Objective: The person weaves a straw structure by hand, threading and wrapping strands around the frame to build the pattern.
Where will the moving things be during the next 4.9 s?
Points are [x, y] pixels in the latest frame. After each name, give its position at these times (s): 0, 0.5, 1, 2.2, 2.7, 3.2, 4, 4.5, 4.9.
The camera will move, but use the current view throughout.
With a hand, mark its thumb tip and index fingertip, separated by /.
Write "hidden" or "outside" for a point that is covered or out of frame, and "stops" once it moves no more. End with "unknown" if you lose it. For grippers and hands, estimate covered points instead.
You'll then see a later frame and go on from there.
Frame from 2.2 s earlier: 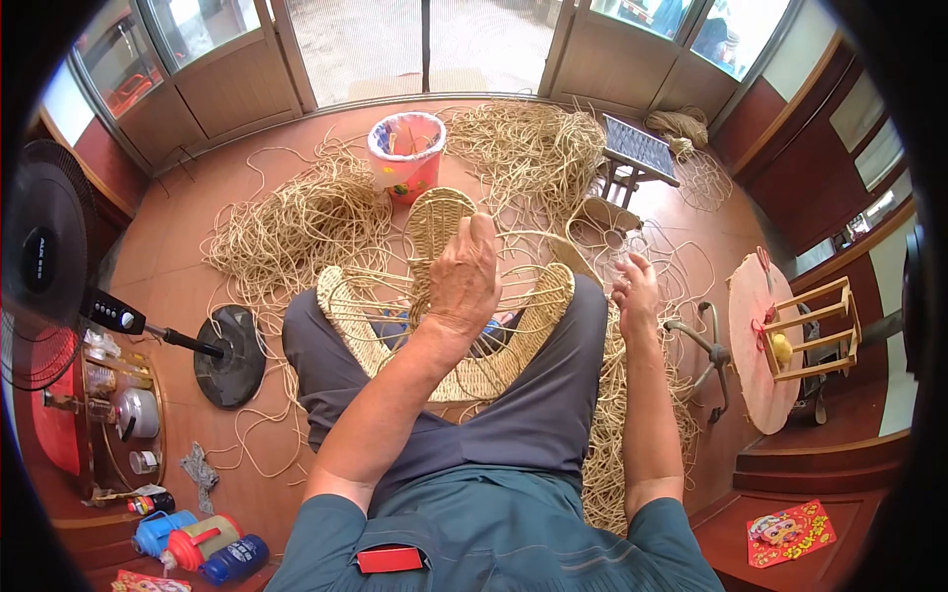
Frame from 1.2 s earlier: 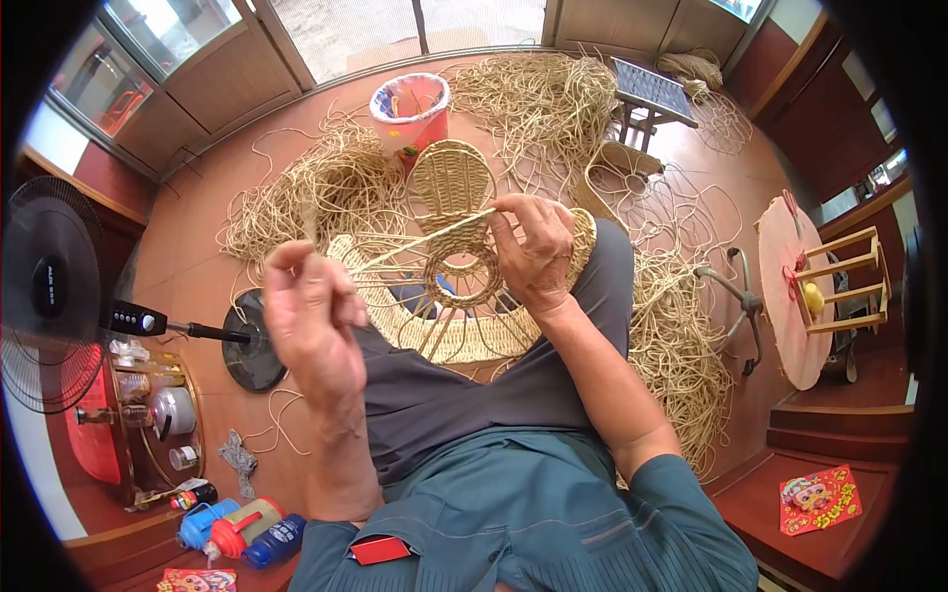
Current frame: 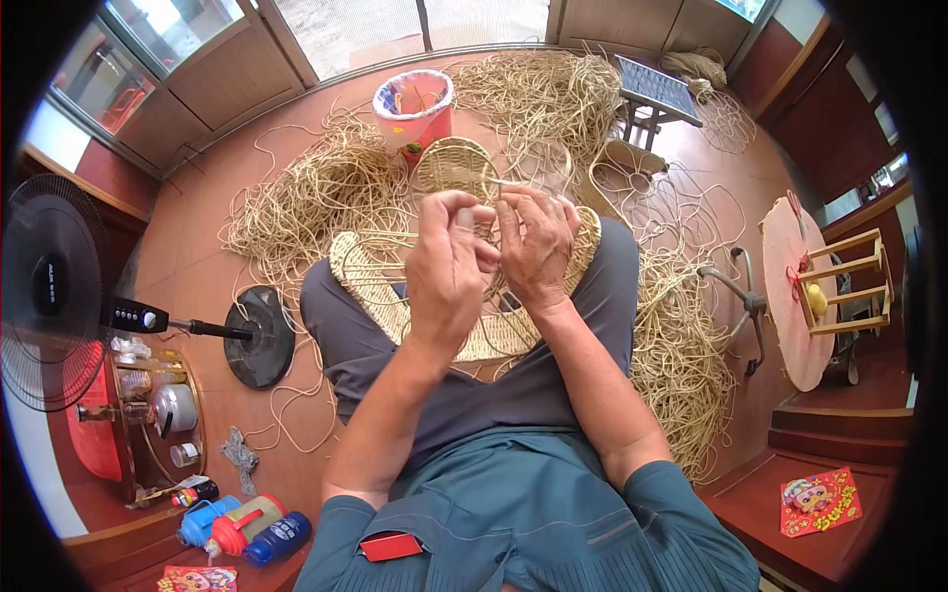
single straw weaving strand: [507, 182] [467, 172] [485, 169] [455, 173] [479, 98] [480, 99] [425, 180] [359, 190] [385, 121]
left hand: [479, 219]/[478, 209] [488, 206]/[494, 187] [478, 219]/[477, 204] [467, 145]/[451, 137] [442, 190]/[424, 163] [457, 185]/[442, 175] [411, 207]/[404, 219] [306, 163]/[317, 175] [398, 140]/[384, 131]
right hand: [502, 204]/[505, 201] [501, 216]/[502, 202] [496, 217]/[501, 203] [459, 235]/[462, 198] [460, 229]/[461, 199] [465, 226]/[464, 201] [467, 235]/[459, 206] [445, 241]/[430, 206] [430, 246]/[426, 208]

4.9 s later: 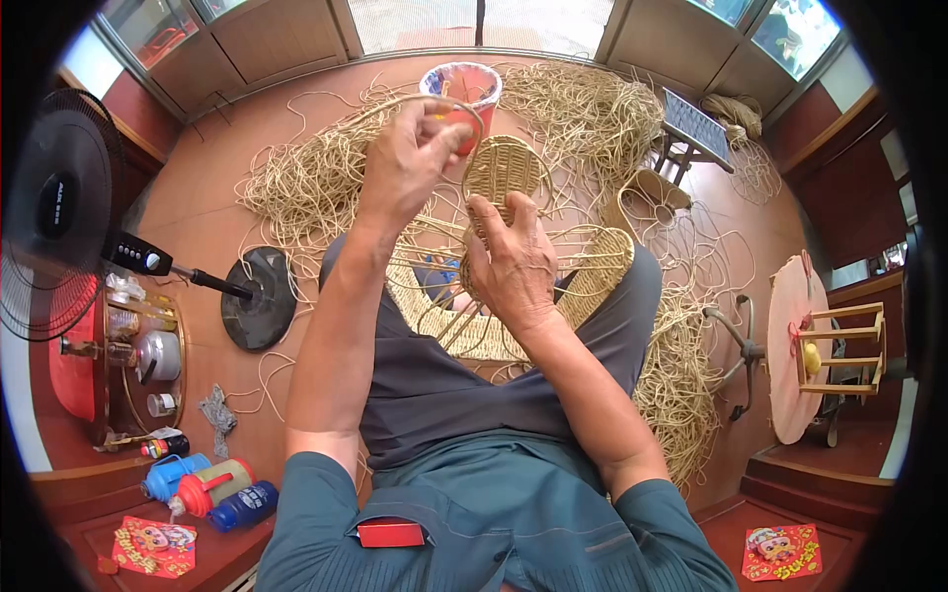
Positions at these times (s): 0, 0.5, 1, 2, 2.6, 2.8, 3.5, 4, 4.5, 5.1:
single straw weaving strand: [456, 104] [469, 169] [456, 239] [487, 161] [470, 245] [489, 260] [529, 263] [538, 205] [442, 157] [450, 155]
left hand: [468, 126]/[450, 114] [432, 181]/[434, 161] [373, 260]/[382, 232] [442, 168]/[445, 159] [474, 263]/[477, 231] [506, 297]/[507, 239] [482, 208]/[478, 177] [480, 191]/[469, 198] [488, 199]/[487, 192] [505, 218]/[504, 191]
right hand: [473, 238]/[477, 199] [475, 235]/[479, 197] [460, 220]/[477, 203] [472, 226]/[468, 200] [460, 218]/[478, 204] [468, 212]/[481, 203] [491, 212]/[497, 202] [500, 177]/[504, 166] [517, 194]/[519, 179] [513, 192]/[519, 183]

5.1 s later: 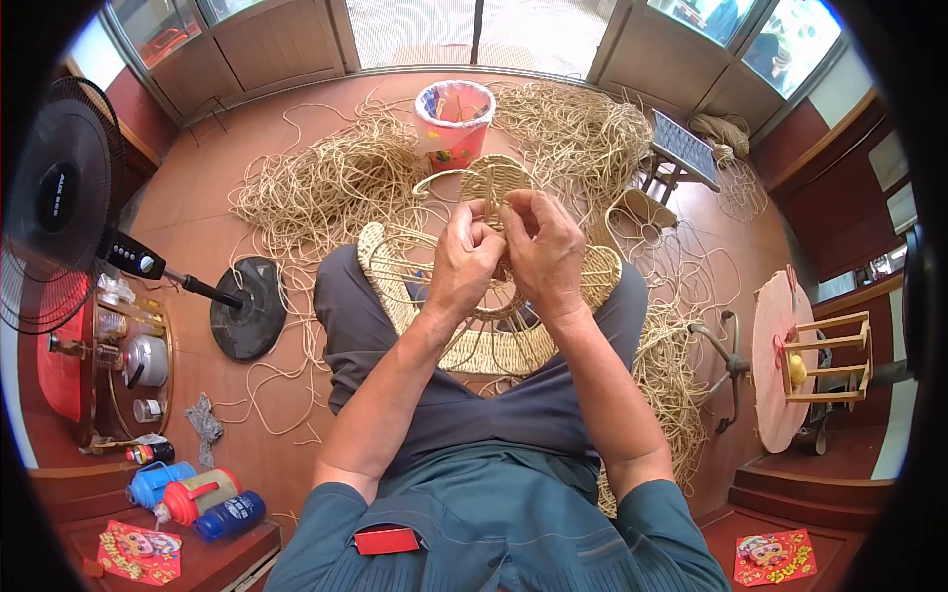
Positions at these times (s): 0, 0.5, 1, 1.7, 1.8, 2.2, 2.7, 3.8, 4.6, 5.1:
single straw weaving strand: [447, 173] [453, 174] [460, 178] [465, 180] [467, 184] [491, 189] [572, 230] [533, 184] [543, 195] [547, 199]
left hand: [499, 235]/[497, 210] [494, 237]/[501, 207] [492, 234]/[498, 208] [495, 233]/[498, 210] [494, 234]/[494, 215] [489, 237]/[490, 223] [505, 229]/[511, 219] [513, 220]/[509, 218] [515, 228]/[511, 219] [519, 230]/[519, 219]
right hand: [507, 211]/[513, 202] [497, 204]/[511, 204] [502, 208]/[515, 191] [505, 208]/[511, 208] [508, 213]/[510, 212] [517, 222]/[511, 226] [610, 223]/[583, 230] [516, 204]/[521, 183] [529, 206]/[532, 188] [563, 228]/[565, 216]

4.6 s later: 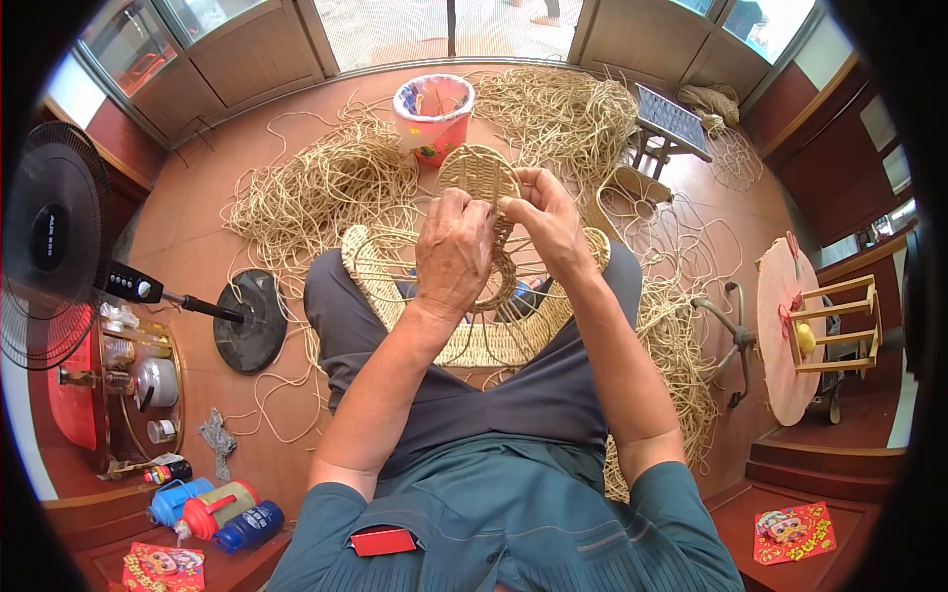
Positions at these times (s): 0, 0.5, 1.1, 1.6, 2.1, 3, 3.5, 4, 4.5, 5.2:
single straw weaving strand: [518, 181] [523, 184] [559, 206] [515, 190] [506, 171] [582, 218] [504, 211] [511, 204] [519, 188] [470, 189]
left hand: [492, 217]/[487, 209] [496, 219]/[494, 208] [520, 213]/[509, 216] [501, 211]/[502, 204] [500, 211]/[497, 206] [545, 223]/[537, 242] [494, 204]/[492, 211] [497, 214]/[501, 194] [513, 233]/[504, 231] [465, 187]/[457, 186]
right hand: [505, 194]/[507, 175] [542, 212]/[544, 200] [555, 219]/[558, 210] [522, 219]/[515, 207] [519, 216]/[523, 200] [525, 210]/[538, 207] [520, 207]/[516, 206] [518, 208]/[515, 197] [524, 208]/[528, 201] [478, 240]/[486, 202]

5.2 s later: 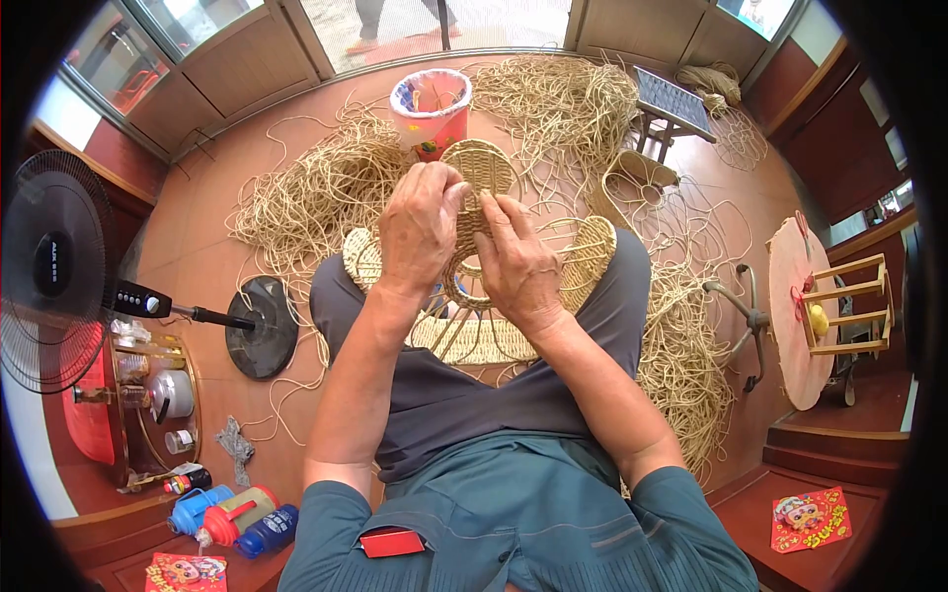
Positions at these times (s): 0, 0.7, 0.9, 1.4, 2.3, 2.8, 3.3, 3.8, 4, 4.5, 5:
single straw weaving strand: [468, 185] [467, 151] [454, 203] [474, 196] [439, 210] [438, 194] [433, 198] [433, 211] [434, 212] [456, 209] [454, 204]
left hand: [463, 184]/[455, 183] [459, 184]/[451, 154] [444, 202]/[438, 193] [474, 197]/[465, 198] [434, 206]/[426, 212] [435, 192]/[421, 192] [430, 199]/[436, 193] [423, 208]/[421, 208] [420, 211]/[419, 211] [438, 209]/[439, 202] [437, 205]/[437, 200]
right hand: [480, 237]/[486, 198] [477, 231]/[485, 198] [478, 233]/[484, 200] [476, 230]/[481, 199] [463, 227]/[454, 206] [448, 224]/[444, 208] [450, 227]/[445, 207] [445, 226]/[449, 210] [444, 225]/[448, 210] [476, 217]/[480, 191] [477, 204]/[477, 195]

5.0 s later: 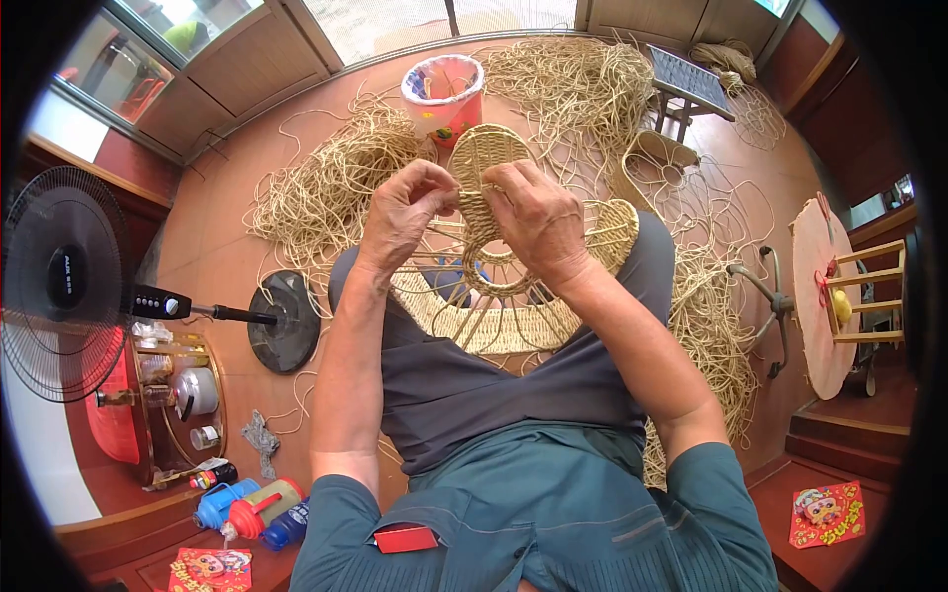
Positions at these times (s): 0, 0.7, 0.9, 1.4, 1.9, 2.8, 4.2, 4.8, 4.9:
left hand: [453, 192]/[452, 187] [455, 187]/[439, 187] [455, 187]/[442, 189] [452, 189]/[441, 189] [457, 185]/[441, 174] [400, 178]/[408, 170] [420, 251]/[425, 229] stops
right hand: [494, 190]/[493, 181] [490, 192]/[496, 187] [490, 193]/[493, 185] [492, 192]/[496, 189] [494, 191]/[501, 192] [605, 161]/[608, 151] [668, 178]/[665, 175] stops

